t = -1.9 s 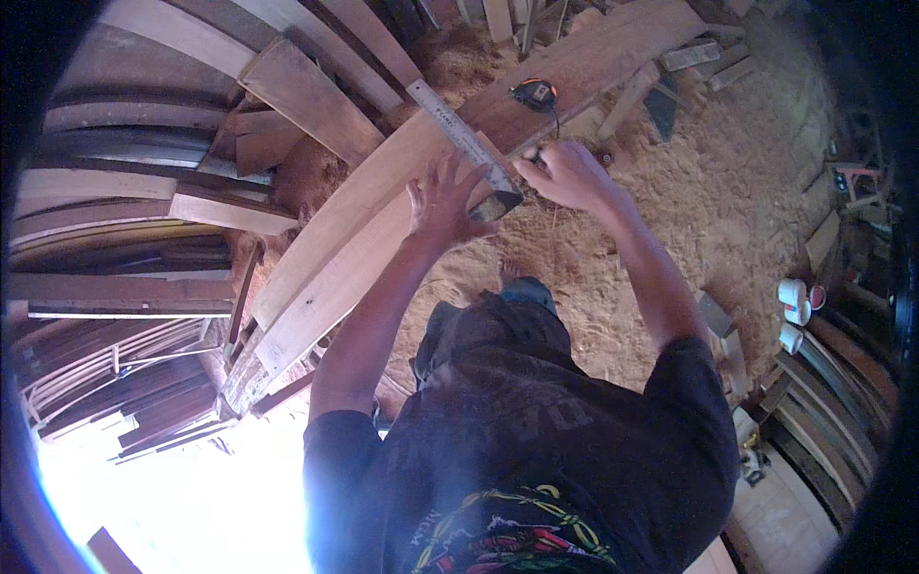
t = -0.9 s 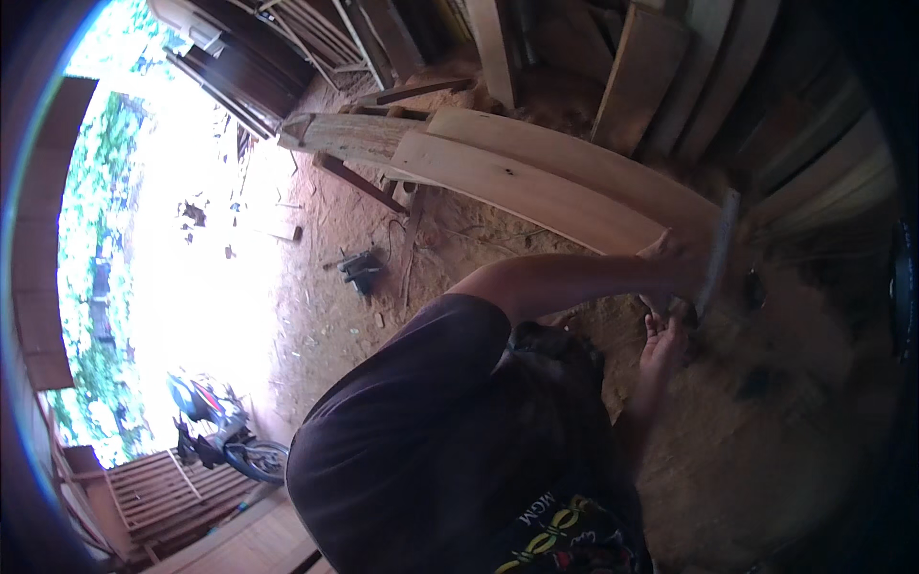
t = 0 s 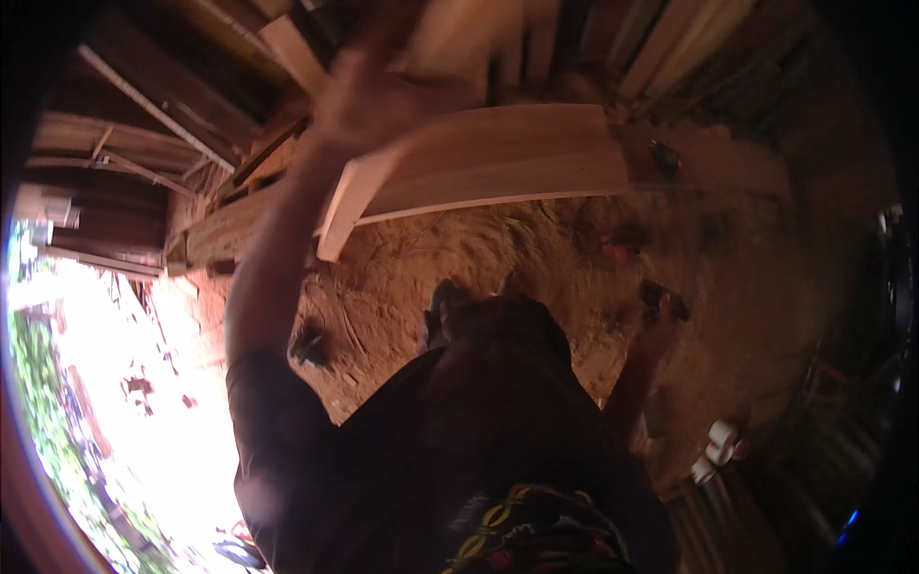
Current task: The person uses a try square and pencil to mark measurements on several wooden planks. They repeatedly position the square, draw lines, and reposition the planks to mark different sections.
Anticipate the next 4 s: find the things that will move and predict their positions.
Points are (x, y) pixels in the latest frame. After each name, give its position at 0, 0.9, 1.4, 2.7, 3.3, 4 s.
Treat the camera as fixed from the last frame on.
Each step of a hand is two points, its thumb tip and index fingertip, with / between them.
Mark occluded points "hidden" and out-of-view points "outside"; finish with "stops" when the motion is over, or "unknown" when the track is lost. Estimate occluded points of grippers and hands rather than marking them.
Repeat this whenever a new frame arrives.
metal try square with dark handle: (661, 291) (689, 284) (679, 270) (606, 159) stops
long pale wooden plank: (391, 129) (449, 182) (442, 177) (451, 177) stops
left hand: (446, 90)/(435, 47) (370, 201)/(388, 204) (412, 226)/(394, 222) (565, 209)/(594, 152) (562, 209)/(599, 161) (565, 208)/(604, 164)
right hand: (660, 303)/(664, 295) (664, 298)/(662, 302) (650, 289)/(648, 292) (585, 192)/(577, 191) stops

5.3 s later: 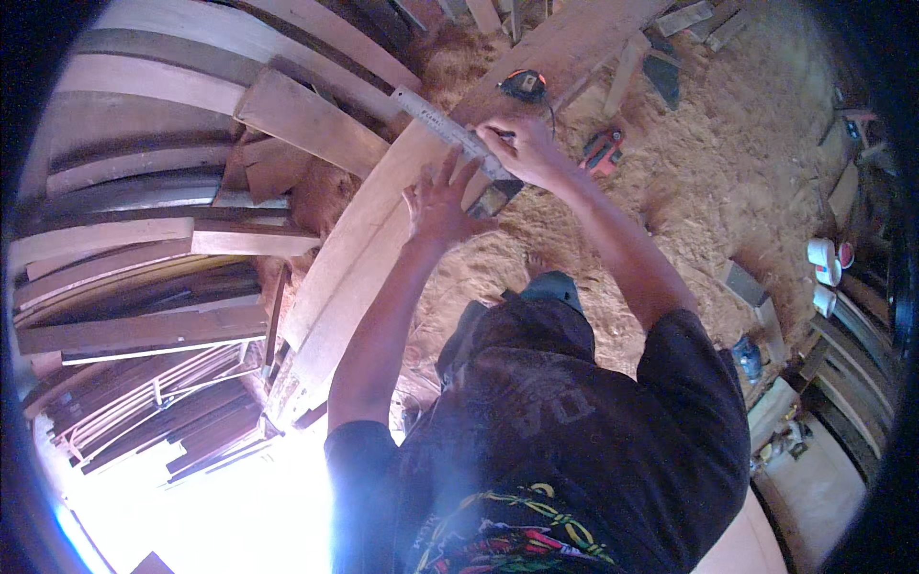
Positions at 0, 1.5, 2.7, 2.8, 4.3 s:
metal try square with dark handle: (468, 141) (445, 165) (443, 171) (444, 166) (450, 161)
dark pencil: (501, 133) (479, 227) (473, 231) (474, 226) (441, 117)
left hand: (492, 227)/(475, 160) (466, 241)/(446, 171) (458, 246)/(449, 180) (459, 244)/(449, 178) (475, 246)/(462, 180)
right hand: (483, 137)/(483, 134) (459, 215)/(453, 218) (454, 220)/(451, 224) (454, 218)/(451, 222) (428, 132)/(455, 128)

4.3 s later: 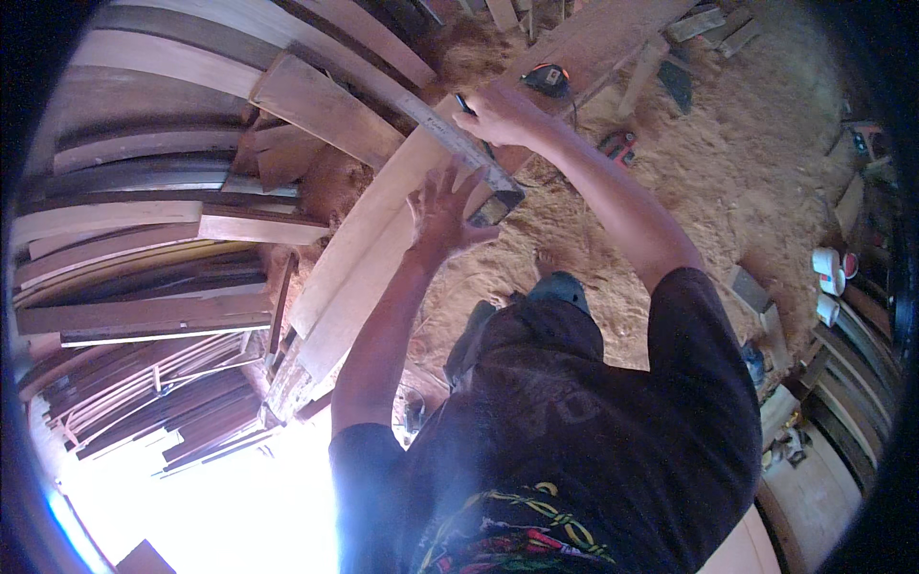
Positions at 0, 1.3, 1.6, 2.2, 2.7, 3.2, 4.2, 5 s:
dark pencil: (465, 105) (497, 219) (497, 219) (497, 219) (505, 219) (523, 194) (498, 218) (493, 134)
right hand: (453, 119)/(478, 117) (478, 204)/(471, 215) (477, 202)/(473, 213) (479, 202)/(473, 209) (487, 206)/(484, 210) (520, 197)/(512, 202) (478, 204)/(473, 209) (478, 136)/(479, 130)

